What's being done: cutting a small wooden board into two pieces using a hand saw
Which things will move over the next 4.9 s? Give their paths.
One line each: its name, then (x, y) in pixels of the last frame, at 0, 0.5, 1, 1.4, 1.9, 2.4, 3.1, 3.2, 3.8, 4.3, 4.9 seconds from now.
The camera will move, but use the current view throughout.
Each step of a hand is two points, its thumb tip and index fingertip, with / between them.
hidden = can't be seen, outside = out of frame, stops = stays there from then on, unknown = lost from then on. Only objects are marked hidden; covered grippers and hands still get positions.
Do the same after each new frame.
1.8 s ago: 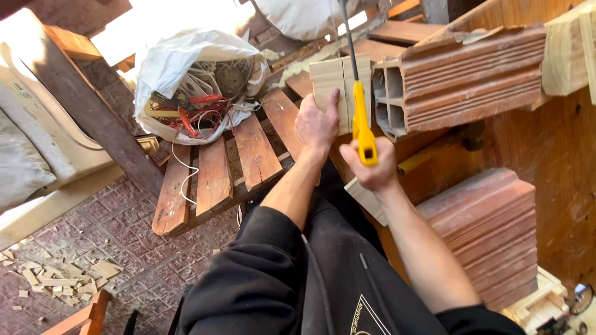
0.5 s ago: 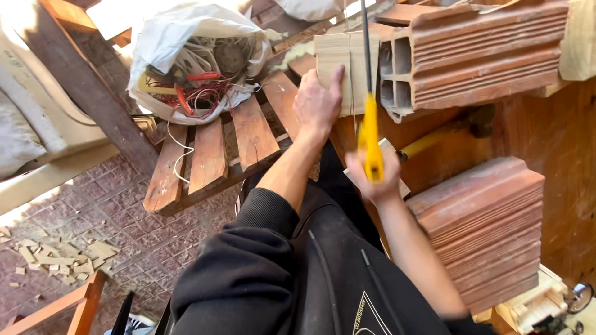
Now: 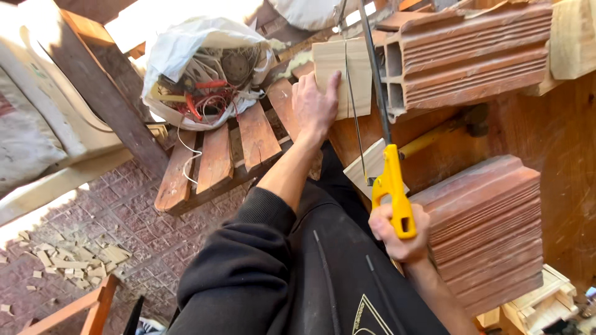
hacksaw with yellow handle: (385, 126) outside (574, 263) outside outside outside outside outside outside (562, 331) outside
small wooden board with saw cut: (343, 77) (328, 127) (394, 172) outside (541, 262) (505, 264) (562, 281) (557, 278) (549, 269) (545, 272) (533, 262)
left hand: (341, 79)/(321, 84) (317, 130)/(300, 128) (384, 176)/(384, 160) (554, 280)/outside (534, 261)/(554, 252) (510, 265)/(515, 244) (546, 273)/(556, 255) (554, 277)/(569, 248) (570, 262)/(579, 238) (569, 265)/(577, 240) (577, 238)/(553, 238)
right hand: (375, 219)/(383, 241) (549, 313)/(529, 309) (502, 333)/(505, 334) outside outside outside outside outside outside outside outside

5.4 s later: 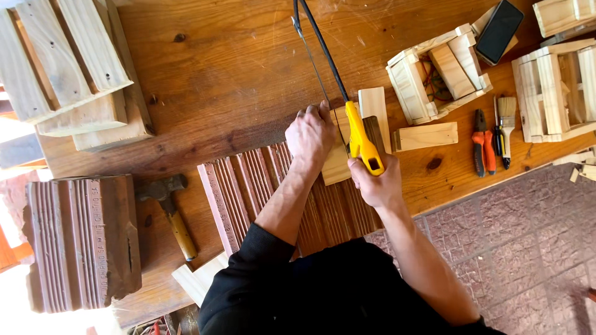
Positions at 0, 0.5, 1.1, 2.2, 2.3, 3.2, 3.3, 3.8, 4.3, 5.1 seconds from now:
hacksaw with yellow handle: (344, 93) (365, 178) (387, 172) (372, 189) (367, 190) (341, 105) (334, 88) (353, 178) (347, 117) (348, 134)
small wooden board with saw cut: (339, 146) (341, 147) (341, 143) (333, 138) (330, 138) (327, 138) (326, 135) (330, 137) (328, 136) (327, 133)
left hand: (326, 104)/(319, 121) (319, 100)/(321, 126) (315, 105)/(321, 120) (306, 107)/(303, 109) (314, 113)/(297, 100) (321, 120)/(303, 106) (321, 118)/(302, 105) (319, 118)/(301, 104) (320, 116)/(302, 102) (318, 115)/(300, 99)
right hand: (351, 162)/(359, 184) (364, 261)/(370, 273) (398, 267)/(407, 282) (364, 263)/(374, 274) (358, 261)/(369, 272) (356, 178)/(369, 167) (346, 161)/(358, 153) (362, 255)/(373, 254) (351, 188)/(362, 183) (355, 204)/(362, 197)

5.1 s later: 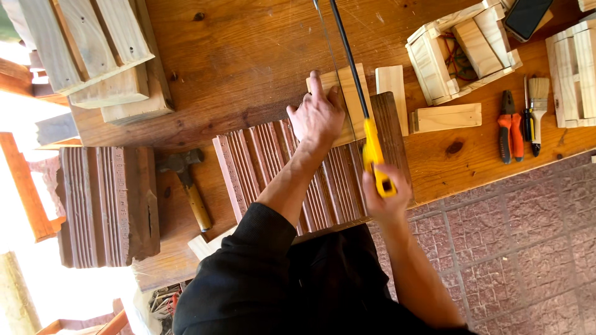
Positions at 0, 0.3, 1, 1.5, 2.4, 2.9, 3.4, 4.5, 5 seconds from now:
hacksaw with yellow handle: (362, 100) (377, 135) (402, 175) outside (421, 195) (382, 211) (386, 188) stops
small wooden board with saw cut: (342, 106) (346, 104) (344, 107) (350, 116) (325, 157) (321, 166) (338, 179) (340, 168) (340, 161)
left hand: (333, 86)/(316, 72) (333, 86)/(318, 73) (328, 89)/(314, 73) (331, 108)/(322, 94) (287, 123)/(298, 121) (299, 141)/(300, 146) (349, 171)/(330, 159) (348, 158)/(330, 152) (335, 153)/(327, 164)
right hand: (369, 179)/(376, 173) (383, 204)/(390, 208) (400, 241)/(410, 243) (511, 270)/(555, 275) (396, 214)/(395, 211) (344, 233)/(340, 220) (365, 162)/(357, 155) (362, 139)/(352, 155) (375, 130)/(357, 151)

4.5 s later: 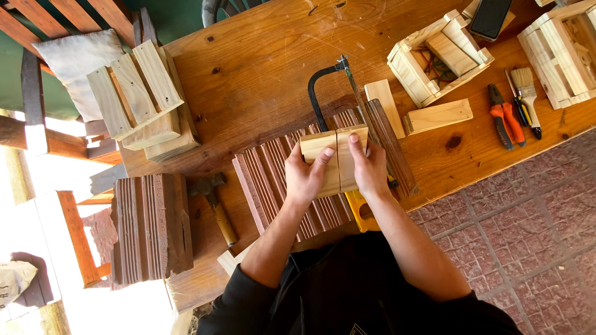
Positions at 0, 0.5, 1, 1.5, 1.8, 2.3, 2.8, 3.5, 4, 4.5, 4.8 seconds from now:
hacksaw with yellow handle: (346, 127) (346, 127) (346, 127) (346, 127) (346, 127) (346, 127) (346, 127) (346, 127) (348, 140) (360, 121) (298, 93)
small wooden board with saw cut: (337, 162) (338, 158) (344, 177) (332, 160) (331, 165) (329, 162) (326, 159) (309, 142) (307, 134) (309, 132) (314, 130)
left hand: (339, 148)/(325, 149) (330, 150)/(326, 161) (332, 185)/(333, 183) (287, 157)/(286, 142) (309, 144)/(316, 164) (301, 138)/(312, 151) (291, 143)/(302, 158) (279, 114)/(283, 127) (282, 102)/(281, 117) (287, 100)/(285, 115) (288, 102)/(288, 116)
right hand: (352, 135)/(349, 153) (364, 129)/(355, 151) (403, 146)/(339, 138) (345, 157)/(348, 139) (361, 146)/(349, 142) (361, 134)/(343, 152) (356, 133)/(343, 145) (368, 175)/(372, 176) (374, 231)/(373, 218) (434, 209)/(445, 216) (378, 207)/(384, 216)

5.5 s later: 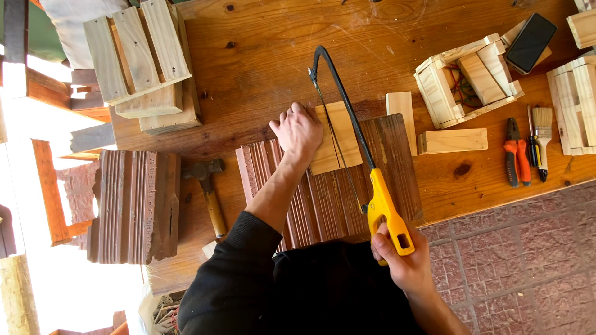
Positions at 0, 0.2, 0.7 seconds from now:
hacksaw with yellow handle: (365, 147) (331, 142) (251, 72)
right hand: (375, 237)/(378, 242) (369, 242)/(372, 243) (360, 210)/(366, 221)

